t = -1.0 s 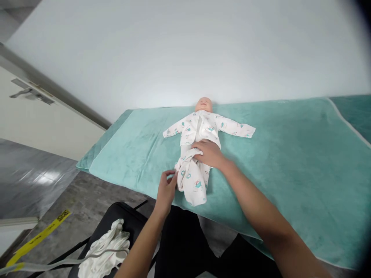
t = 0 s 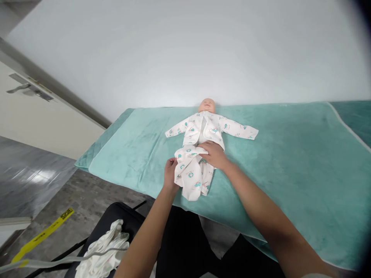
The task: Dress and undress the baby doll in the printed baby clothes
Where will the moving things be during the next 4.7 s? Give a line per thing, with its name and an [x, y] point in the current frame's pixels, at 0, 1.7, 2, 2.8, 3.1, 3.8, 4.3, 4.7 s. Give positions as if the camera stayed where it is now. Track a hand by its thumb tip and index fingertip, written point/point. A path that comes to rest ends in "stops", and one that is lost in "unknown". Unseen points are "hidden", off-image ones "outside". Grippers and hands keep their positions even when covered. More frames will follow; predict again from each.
printed baby shirt: [205, 128] [206, 123] [214, 128] [196, 123] stops
right hand: [199, 153]/[196, 150] [220, 133]/[225, 131] [250, 139]/[255, 137] [207, 158]/[211, 158] [210, 155]/[213, 159] [208, 159]/[213, 163] [216, 142]/[216, 141] [210, 143]/[211, 146]

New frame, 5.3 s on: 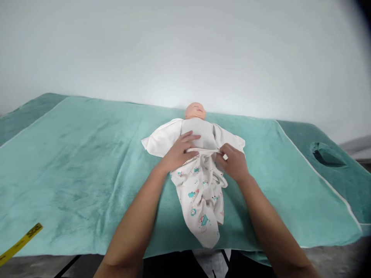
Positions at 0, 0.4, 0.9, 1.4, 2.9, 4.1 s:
printed baby pants: [201, 193] [202, 186] [202, 180] [201, 182] [201, 182] [207, 179]
left hand: [200, 154]/[199, 154] [190, 141]/[188, 142] [185, 134]/[181, 141] [184, 145]/[178, 149] [180, 150]/[179, 147] [185, 140]/[182, 136]
right hand: [219, 153]/[221, 156] [216, 149]/[213, 141] [210, 134]/[212, 137] [211, 136]/[211, 139] [216, 145]/[215, 146] unknown

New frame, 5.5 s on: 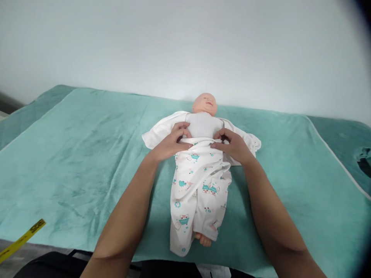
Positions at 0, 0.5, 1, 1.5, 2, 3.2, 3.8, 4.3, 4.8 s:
printed baby pants: [199, 188] [200, 179] [200, 175] [199, 177] [200, 179] [205, 176] [204, 176] [205, 173] [204, 172]
left hand: [192, 145]/[189, 141] [187, 124]/[181, 126] [178, 125]/[183, 122] [184, 126]/[187, 123] [191, 126]/[190, 127] [186, 126]/[186, 126] [185, 128]/[188, 128] [183, 123]/[183, 121] [184, 135]/[186, 129]
right hand: [212, 144]/[216, 140] [207, 122]/[210, 128] [201, 111]/[202, 117] [221, 135]/[221, 138] [221, 142]/[222, 141] [222, 120]/[225, 123] [218, 125]/[218, 125] [218, 120]/[221, 122] [225, 136]/[221, 135]

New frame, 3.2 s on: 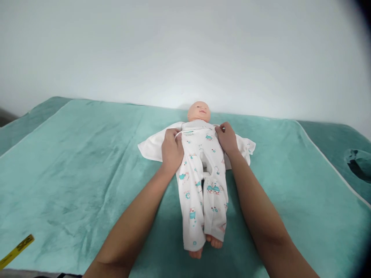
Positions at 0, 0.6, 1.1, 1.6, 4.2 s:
left hand: [181, 136]/[181, 136] [180, 138]/[184, 137] [178, 133]/[179, 131] [180, 145]/[182, 138] unknown
right hand: [216, 128]/[219, 131] [212, 134]/[213, 134] [213, 129]/[215, 130] [220, 144]/[216, 143] [213, 149]/[209, 141]

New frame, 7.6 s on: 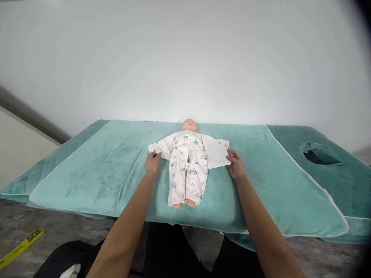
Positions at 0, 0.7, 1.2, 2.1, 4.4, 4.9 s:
printed baby pants: [188, 171] [188, 171] [188, 171] [185, 186] [191, 188] [190, 193]
printed baby shirt: [209, 149] [196, 147] [186, 145] [185, 148] stops
left hand: [160, 150]/[157, 153] [184, 147]/[182, 148] [183, 139]/[185, 138] [179, 165]/[181, 166] [175, 169]/[172, 164] [175, 171]/[177, 163]
right hand: [227, 157]/[229, 152] [224, 152]/[222, 151] [184, 149]/[185, 149] [191, 165]/[191, 163] [202, 168]/[198, 168] [203, 169]/[202, 162]

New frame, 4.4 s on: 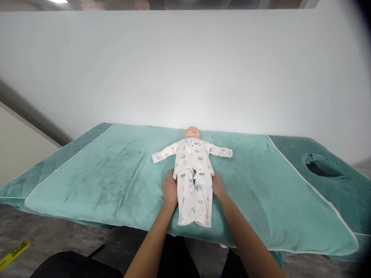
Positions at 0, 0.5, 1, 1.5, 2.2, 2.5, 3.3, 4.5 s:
left hand: [179, 176]/[176, 171] [179, 178]/[182, 170] [181, 165]/[183, 168] [190, 141]/[193, 142] stops
right hand: [206, 175]/[202, 175] [208, 177]/[207, 170] [197, 170]/[199, 175] [194, 142]/[195, 144] [195, 138]/[193, 139] [197, 139]/[195, 140] [195, 140]/[194, 141] [193, 143]/[190, 143]

